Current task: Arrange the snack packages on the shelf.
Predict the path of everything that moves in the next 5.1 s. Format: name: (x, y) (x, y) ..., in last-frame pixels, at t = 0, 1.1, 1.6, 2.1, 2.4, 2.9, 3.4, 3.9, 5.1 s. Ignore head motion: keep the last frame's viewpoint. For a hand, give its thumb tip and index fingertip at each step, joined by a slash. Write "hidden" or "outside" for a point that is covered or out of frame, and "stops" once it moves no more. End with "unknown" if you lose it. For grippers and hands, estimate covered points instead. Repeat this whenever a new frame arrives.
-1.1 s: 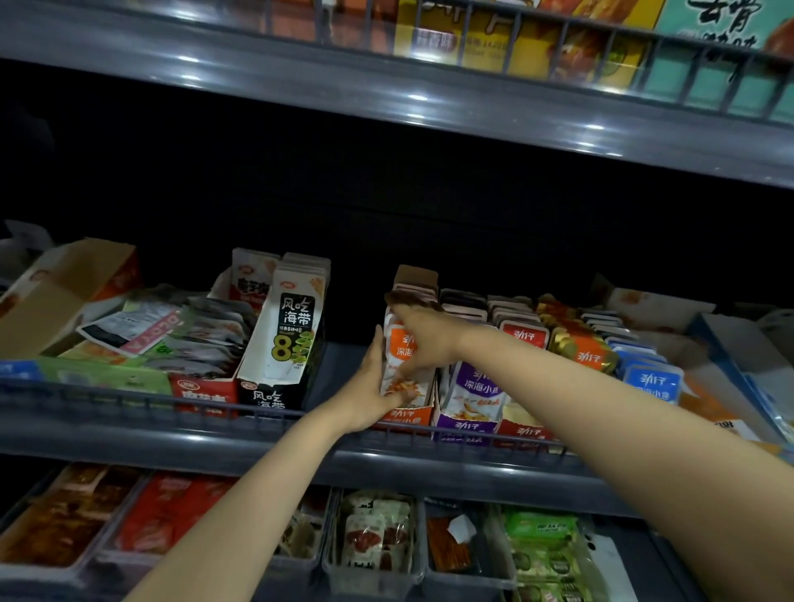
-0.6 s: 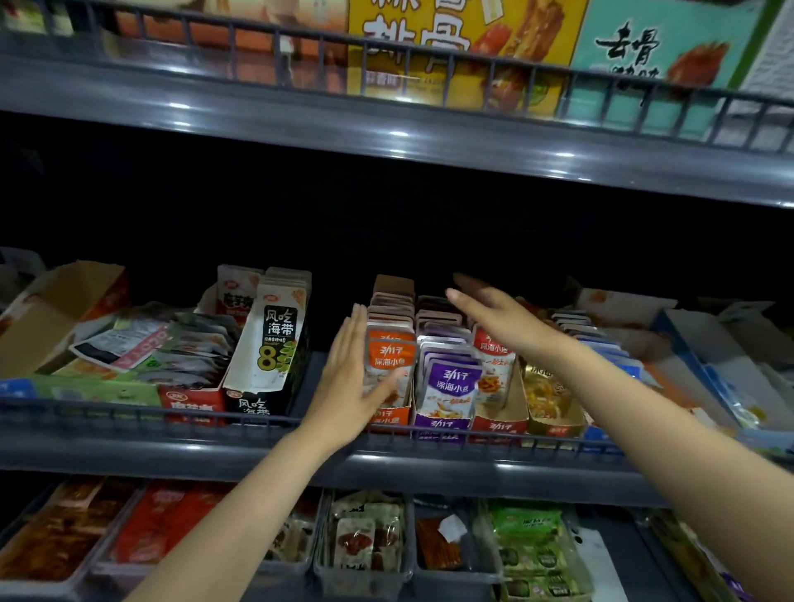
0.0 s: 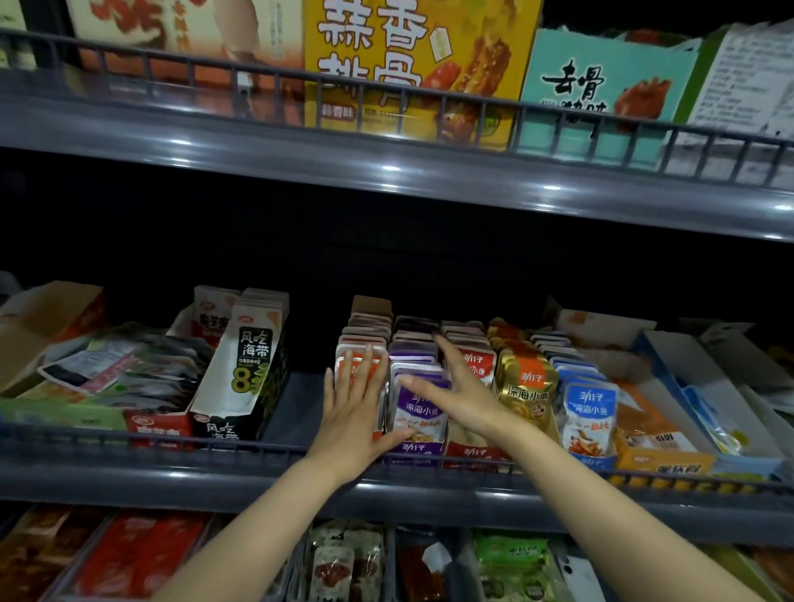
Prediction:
left hand: (416, 427)/(381, 349) (411, 427)/(375, 349) (411, 429)/(376, 349) (418, 428)/(380, 346) (419, 424)/(377, 343) (388, 413)/(346, 339) (378, 382)/(355, 322) (473, 429)/(471, 358) (543, 442)/(510, 368)
right hand: (401, 378)/(432, 328) (405, 415)/(398, 339) (401, 411)/(392, 349) (404, 412)/(427, 346) (402, 422)/(430, 334) (420, 407)/(420, 340) (452, 389)/(458, 324) (467, 395)/(466, 333) (525, 414)/(516, 342)

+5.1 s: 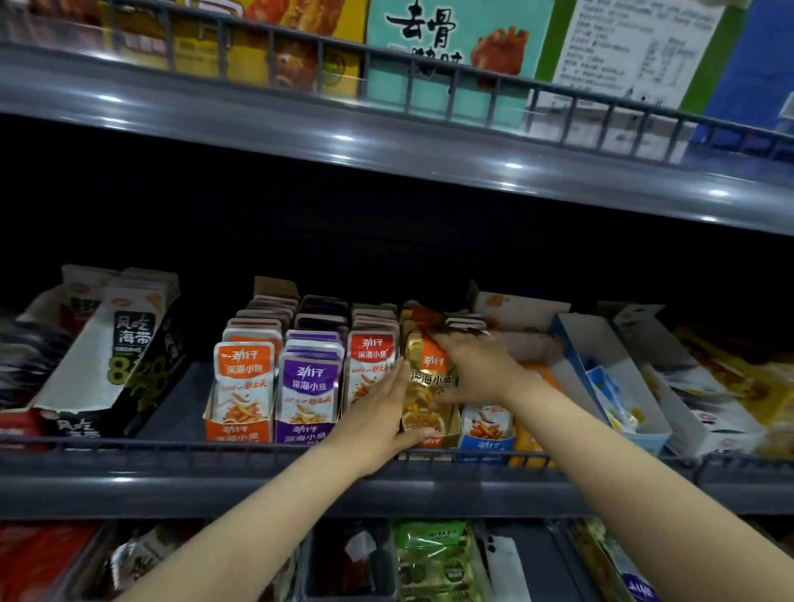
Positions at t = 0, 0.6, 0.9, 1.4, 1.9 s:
left hand: (438, 427)/(412, 352) (440, 429)/(407, 349) (467, 431)/(455, 351) (486, 439)/(470, 367) (475, 431)/(457, 360)
right hand: (429, 398)/(425, 325) (426, 393)/(419, 323) (476, 390)/(482, 321) (488, 411)/(498, 329) (488, 399)/(521, 336)

